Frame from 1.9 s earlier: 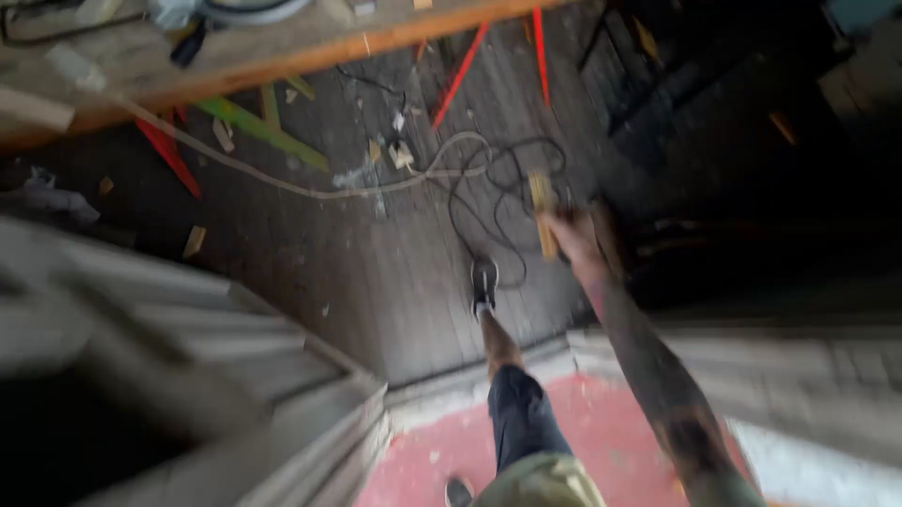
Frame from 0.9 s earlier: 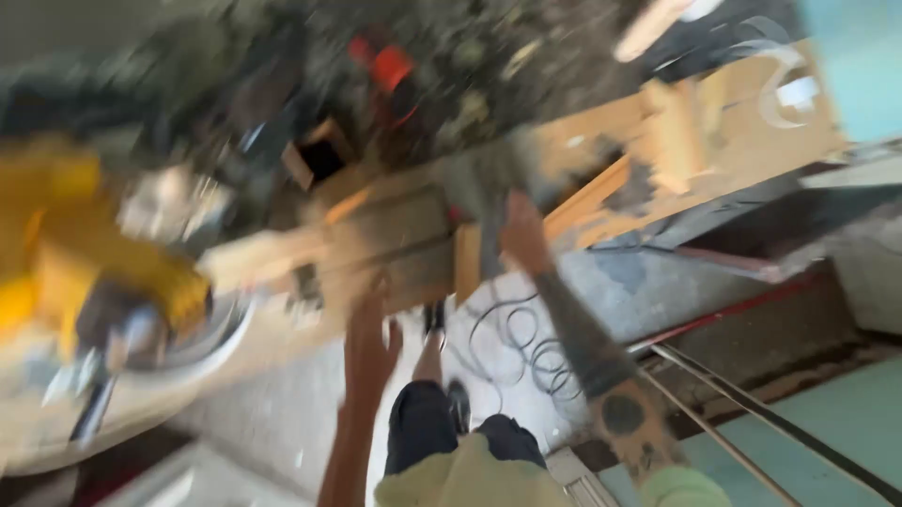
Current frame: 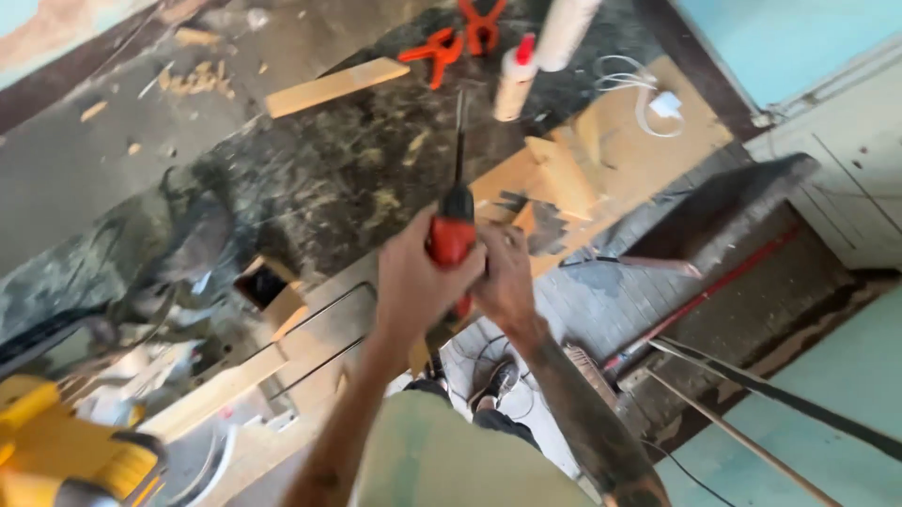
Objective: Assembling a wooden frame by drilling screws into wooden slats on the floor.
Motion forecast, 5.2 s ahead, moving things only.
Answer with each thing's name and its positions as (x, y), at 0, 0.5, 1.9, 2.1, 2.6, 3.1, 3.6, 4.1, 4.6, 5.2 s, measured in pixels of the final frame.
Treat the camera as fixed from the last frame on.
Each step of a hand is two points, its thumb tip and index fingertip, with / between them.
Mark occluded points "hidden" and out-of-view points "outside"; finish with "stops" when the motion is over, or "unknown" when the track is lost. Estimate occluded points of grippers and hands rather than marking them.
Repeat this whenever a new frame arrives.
orange and black cordless drill: (452, 237) (537, 413) (524, 371) (539, 365) (559, 356) (570, 366) (574, 357) (591, 373) (563, 401) outside
long dark driver bit: (459, 138) (585, 305) (471, 211) (432, 174) (420, 176) (420, 176) (420, 176) hidden hidden hidden
left hand: (489, 260)/(455, 232) (632, 333)/(601, 370) (482, 237)/(500, 235) (451, 206)/(451, 208) (526, 226)/(513, 221) (519, 225)/(519, 195) (516, 205)/(531, 185) (467, 87)/(471, 84) (474, 102)/(473, 100) outside
right hand: (450, 273)/(463, 234) (560, 381)/(542, 377) (531, 318)/(527, 298) (546, 310)/(538, 284) (553, 279)/(557, 260) (563, 259)/(568, 247) (568, 257)/(568, 245) (580, 275)/(581, 263) (601, 298)/(612, 289) outside

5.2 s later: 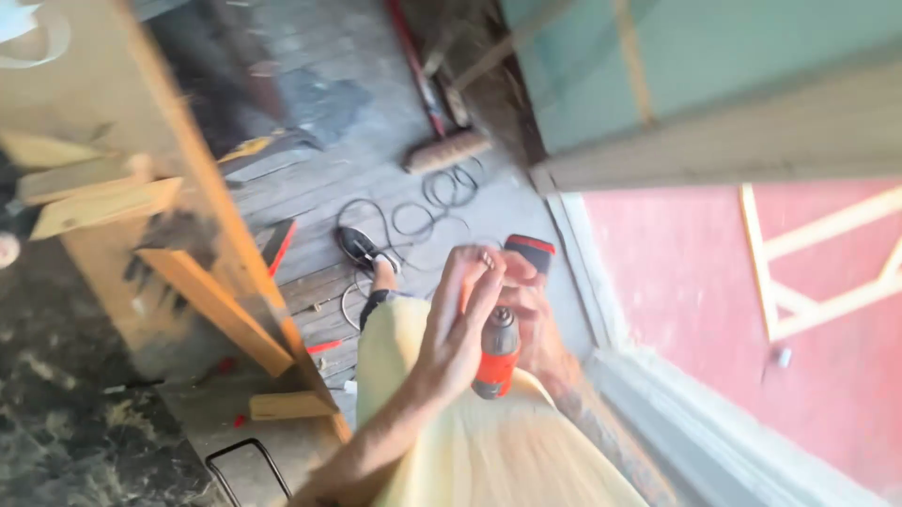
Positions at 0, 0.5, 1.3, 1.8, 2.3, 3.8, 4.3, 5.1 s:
orange and black cordless drill: (498, 352) (640, 403) (664, 399) (640, 411) (640, 416) (847, 433) (861, 410) (899, 410)
thin twist drill bit: hidden (724, 346) (817, 371) (796, 366) (775, 362) outside outside outside
left hand: (491, 267)/(498, 264) (727, 348)/(719, 336) (820, 372)/(814, 368) (744, 324)/(748, 325) (751, 432)/(761, 374) outside outside outside
right hand: (481, 307)/(485, 290) (633, 372)/(647, 364) (672, 369)/(688, 359) (647, 380)/(663, 376) (652, 388)/(667, 386) (853, 411)/(867, 405) (864, 390)/(884, 392) (901, 389)/outside

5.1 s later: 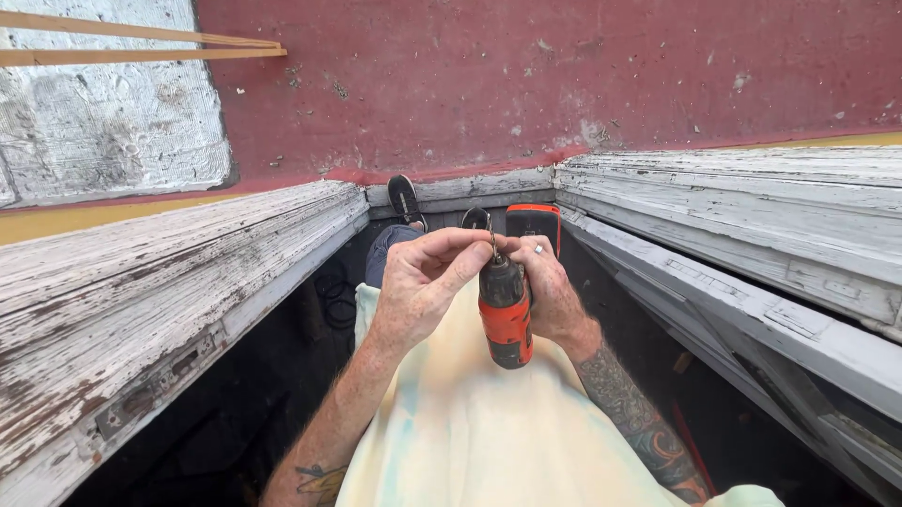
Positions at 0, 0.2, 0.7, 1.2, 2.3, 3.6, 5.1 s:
orange and black cordless drill: (506, 310) (513, 307) (534, 304) (579, 282) outside outside outside
thin twist drill bit: (492, 234) (498, 230) (510, 217) (518, 197) hidden outside outside
left hand: (489, 251)/(499, 237) (497, 253)/(504, 239) (586, 271)/(559, 232) (641, 237)/(601, 248) outside outside outside
right hand: (489, 289)/(504, 269) (500, 283)/(511, 267) (519, 272)/(517, 257) (558, 255)/(551, 232) outside outside (528, 3)/outside

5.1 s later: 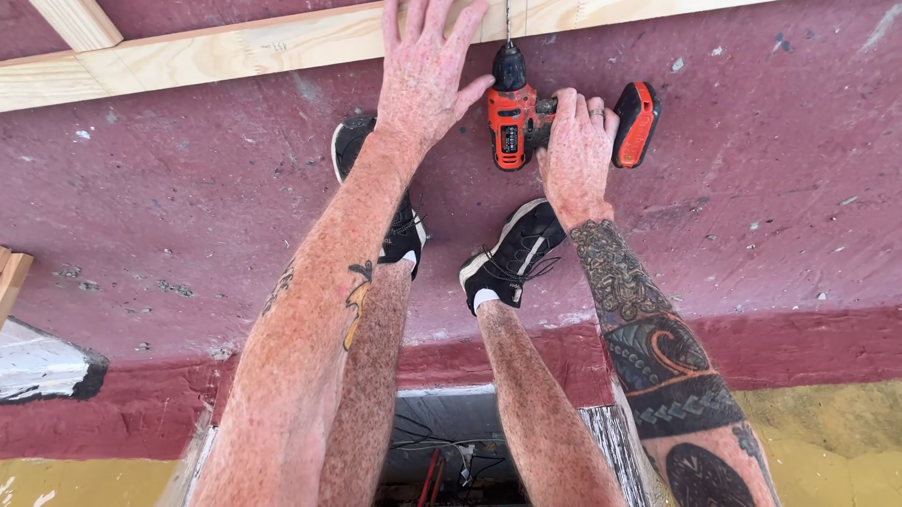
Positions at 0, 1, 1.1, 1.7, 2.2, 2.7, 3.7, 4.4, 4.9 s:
orange and black cordless drill: (521, 121) (516, 121) (517, 120) (517, 118) (524, 173) hidden hidden hidden hidden
thin twist drill bit: (507, 20) (499, 19) (501, 16) (500, 16) (518, 59) outside hidden hidden outside
left hand: (489, 81)/(480, 3) (487, 91)/(499, 23) (488, 90)/(497, 24) (487, 88)/(498, 22) (526, 130)/(498, 83) unknown
right hand: (543, 157)/(555, 104) (538, 157)/(553, 104) (538, 158)/(552, 104) (538, 156)/(553, 102) (555, 211)/(559, 169) outside unknown

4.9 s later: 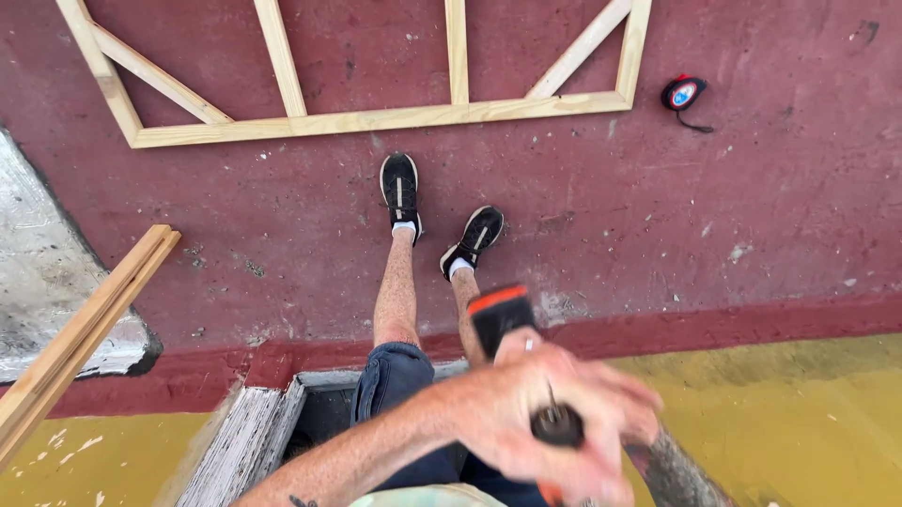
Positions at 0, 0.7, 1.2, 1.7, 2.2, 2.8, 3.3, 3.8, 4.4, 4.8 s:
orange and black cordless drill: (543, 408) (532, 335) (498, 240) (479, 163) (474, 159) (474, 161) (515, 250) (659, 349) hidden hidden
thin twist drill bit: (551, 397) (506, 262) (481, 184) (469, 122) (467, 120) (467, 123) (513, 211) (597, 252) hidden hidden
wooden frame with corner braces: (383, 117) (383, 117) (383, 117) (383, 117) (383, 117) (383, 117) (433, 131) outside hidden hidden
left hand: (612, 477)/(595, 469) (563, 276)/(540, 291) (504, 197)/(493, 190) (473, 142)/(459, 127) (471, 137)/(460, 127) (438, 135)/(431, 120) (416, 150)/(413, 114) (346, 14)/outside unknown
right hand: (531, 321)/(537, 310) (560, 340)/(553, 308) (518, 248)/(517, 225) (497, 175)/(494, 159) (489, 178)/(489, 155) (488, 180)/(491, 156) (522, 251)/(521, 239) (652, 374)/(653, 309) unknown

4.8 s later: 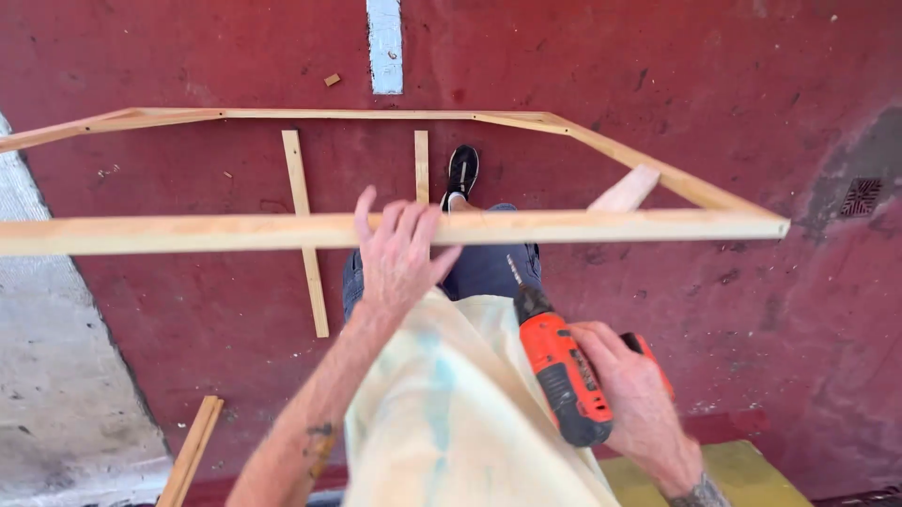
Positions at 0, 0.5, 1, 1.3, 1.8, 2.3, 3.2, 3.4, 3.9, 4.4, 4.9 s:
orange and black cordless drill: (564, 369) (538, 304) (534, 268) (531, 269) (532, 258) (527, 256) (532, 249) (530, 255) (520, 228) (544, 217) (545, 214)
thin twist drill bit: (513, 269) (487, 211) (482, 192) (477, 194) (480, 184) (479, 181) (475, 179) (469, 190) (471, 177) (472, 164) (472, 158)
wooden frame with corner braces: (395, 230) (349, 193) (357, 167) (361, 175) (356, 165) (358, 164) (355, 169) (356, 190) (327, 174) (344, 168) (351, 167)
left hand: (465, 234)/(436, 218) (485, 201)/(447, 182) (479, 178)/(443, 166) (474, 178)/(450, 175) (470, 167)/(447, 165) (470, 165)/(447, 163) (471, 212)/(445, 214) (481, 223)/(441, 189) (489, 197)/(456, 175) (493, 177)/(450, 155) (496, 177)/(452, 155)
right hand: (573, 389)/(561, 341) (547, 314)/(532, 276) (563, 286)/(538, 254) (563, 286)/(540, 255) (555, 281)/(539, 241) (551, 281)/(538, 237) (544, 286)/(559, 248) (536, 302)/(554, 256) (526, 261)/(545, 250) (562, 234)/(570, 222) (566, 234)/(568, 216)

